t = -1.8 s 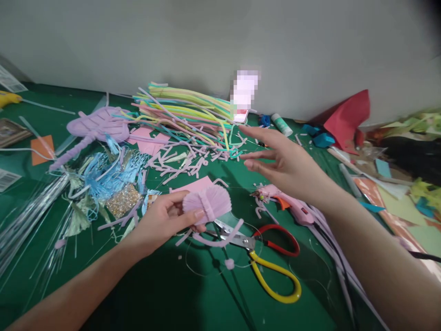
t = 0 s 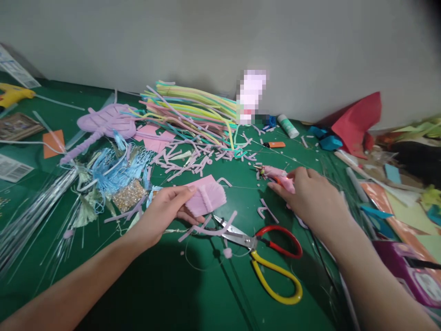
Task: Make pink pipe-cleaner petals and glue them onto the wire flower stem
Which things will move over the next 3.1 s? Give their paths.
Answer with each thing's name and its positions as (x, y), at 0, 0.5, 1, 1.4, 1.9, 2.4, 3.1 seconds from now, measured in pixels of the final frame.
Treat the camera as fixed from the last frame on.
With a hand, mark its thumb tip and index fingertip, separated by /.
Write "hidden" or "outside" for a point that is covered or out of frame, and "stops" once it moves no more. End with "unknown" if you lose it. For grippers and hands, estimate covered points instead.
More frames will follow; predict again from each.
pink pipe-cleaner flower on wire stem: (205, 198) (206, 198) (209, 196) (215, 187) (210, 190) (210, 193) (235, 179)
left hand: (200, 189)/(203, 202) (200, 188)/(207, 199) (205, 192)/(209, 202) (216, 218)/(202, 224) (214, 204)/(210, 204) (193, 181)/(209, 202) (189, 197)/(216, 202)
right hand: (271, 183)/(284, 181) (216, 236)/(217, 221) (217, 233)/(219, 215) (219, 229)/(226, 212) (218, 231)/(221, 214) (216, 200)/(217, 211) (269, 188)/(219, 191)

